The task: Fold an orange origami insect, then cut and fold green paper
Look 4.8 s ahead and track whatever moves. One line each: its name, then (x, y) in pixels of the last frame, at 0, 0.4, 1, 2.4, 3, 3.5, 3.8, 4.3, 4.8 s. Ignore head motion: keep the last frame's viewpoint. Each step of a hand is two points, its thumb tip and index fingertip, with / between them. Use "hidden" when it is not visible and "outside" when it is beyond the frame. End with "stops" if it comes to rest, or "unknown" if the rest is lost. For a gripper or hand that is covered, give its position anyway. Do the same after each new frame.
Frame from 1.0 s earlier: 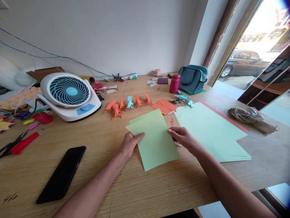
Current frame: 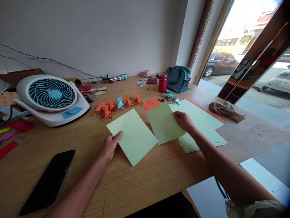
light green paper sheet: (132, 136) (128, 137) (127, 138) (125, 135) (126, 139) (129, 134) (128, 135) (129, 140) (134, 142)
light green paper sheet: (165, 122) (182, 117) (179, 118) stops
left hand: (124, 132)/(124, 133) (119, 132)/(120, 134) (118, 133)/(119, 135) (114, 131)/(115, 132) (115, 133)/(114, 131) (133, 152)/(138, 142) (133, 148)/(137, 147) (132, 148)/(123, 156) (134, 145)/(133, 141)
right hand: (175, 115)/(172, 117) (187, 111)/(184, 112) (191, 109)/(187, 107) (159, 132)/(154, 124) (143, 148)/(137, 148) (148, 145)/(140, 144) (146, 146)/(141, 146) (150, 142)/(149, 142) (150, 145)/(151, 146)

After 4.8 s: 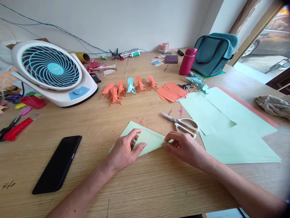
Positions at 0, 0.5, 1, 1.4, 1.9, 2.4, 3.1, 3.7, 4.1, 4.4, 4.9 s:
light green paper sheet: (145, 139) (159, 138) (142, 147) (137, 150) (141, 145) (143, 145) (143, 144) (145, 151) (147, 151) (148, 151) (151, 152)
left hand: (145, 143)/(143, 136) (156, 143)/(156, 138) (154, 139)/(152, 143) (149, 141)/(144, 146) (149, 135)/(143, 138) (151, 132)/(147, 135) (149, 130)/(146, 134) (154, 137)/(150, 140) (154, 135)/(149, 140) (154, 136)/(150, 141) (155, 137)/(151, 143)
right hand: (164, 145)/(166, 147) (166, 142)/(167, 143) (167, 141)/(164, 141) (170, 143)/(162, 141) (171, 132)/(171, 118) (171, 130)/(169, 129) (175, 127)/(172, 123) (168, 132)/(169, 131) (173, 128)/(168, 132) (175, 127)/(169, 130) (177, 127)/(170, 126)

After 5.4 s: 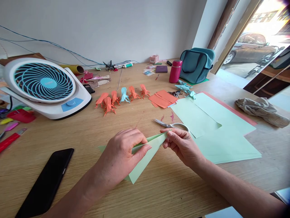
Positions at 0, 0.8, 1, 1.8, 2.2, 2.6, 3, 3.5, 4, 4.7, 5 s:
light green paper sheet: (146, 157) (147, 157) (153, 146) (156, 146) (156, 146) (156, 146) (155, 146) (144, 153) (137, 149) (132, 168) (131, 169)
left hand: (147, 144)/(144, 151) (146, 144)/(144, 153) (146, 144)/(144, 152) (148, 151)/(147, 162) (149, 150)/(147, 161) (148, 150)/(147, 161) (148, 148)/(147, 158) (143, 141)/(140, 147) (135, 135)/(134, 139) (134, 151)/(130, 151) (136, 152)/(135, 152)
right hand: (167, 131)/(161, 132) (169, 132)/(168, 132) (169, 132)/(169, 133) (170, 132)/(170, 133) (170, 132)/(169, 134) (170, 132)/(170, 133) (171, 130)/(170, 134) (170, 128)/(171, 132) (168, 127)/(170, 130) (168, 154)/(165, 158) (167, 157)/(164, 162)

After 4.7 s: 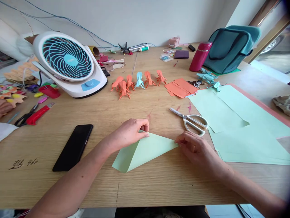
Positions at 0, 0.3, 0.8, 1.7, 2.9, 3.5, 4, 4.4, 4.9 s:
light green paper sheet: (145, 150) (143, 150) (146, 150) (142, 145) (140, 148) stops
left hand: (148, 134)/(145, 134) (148, 136)/(148, 135) (150, 135)/(152, 138) (172, 182)/(175, 156) (173, 181)/(173, 154) stops
right hand: (182, 143)/(179, 146) (180, 145)/(177, 149) (181, 147)/(176, 150) (193, 158)/(183, 157) (184, 160)/(171, 149) (184, 159)/(172, 150) (184, 162)/(179, 162) (183, 164)/(178, 163) (182, 163)/(174, 158)

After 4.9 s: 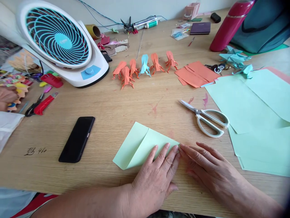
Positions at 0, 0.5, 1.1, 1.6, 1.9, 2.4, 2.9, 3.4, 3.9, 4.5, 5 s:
light green paper sheet: (143, 144) (143, 145) (143, 144) (142, 143) (143, 143) (142, 144) (138, 145) (137, 144) (139, 140) (140, 139) (143, 144)
left hand: (179, 184)/(179, 155) (179, 185)/(178, 155) (175, 188)/(173, 156) (174, 187)/(172, 156) unknown
right hand: (192, 168)/(181, 160) (192, 168)/(180, 160) (193, 168)/(181, 160) (189, 169)/(179, 158) (185, 171)/(178, 156) (186, 172)/(180, 155) (164, 153)/(150, 141) (163, 150)/(149, 143) (162, 151)/(150, 143) (166, 147)/(150, 142) (167, 147)/(149, 142)

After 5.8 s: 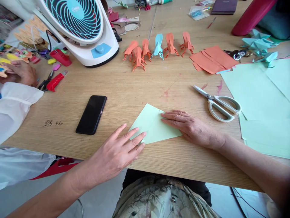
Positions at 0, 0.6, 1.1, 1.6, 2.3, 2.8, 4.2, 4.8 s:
light green paper sheet: (151, 125) (151, 125) (150, 118) (155, 120) (154, 110) (162, 101) (166, 86) (176, 87)
left hand: (134, 153)/(145, 145) (134, 157)/(140, 147) (164, 160)/(165, 130) (162, 167)/(167, 134) (171, 135)/(175, 118) (173, 116)/(178, 113) (147, 90)/(143, 102) (161, 105)/(160, 111)
right hand: (179, 126)/(160, 121) (179, 125)/(160, 121) (172, 127)/(159, 120) (182, 122)/(178, 103) (188, 132)/(178, 122) (192, 122)/(182, 116) (190, 116)/(179, 103) (192, 106)/(189, 114)

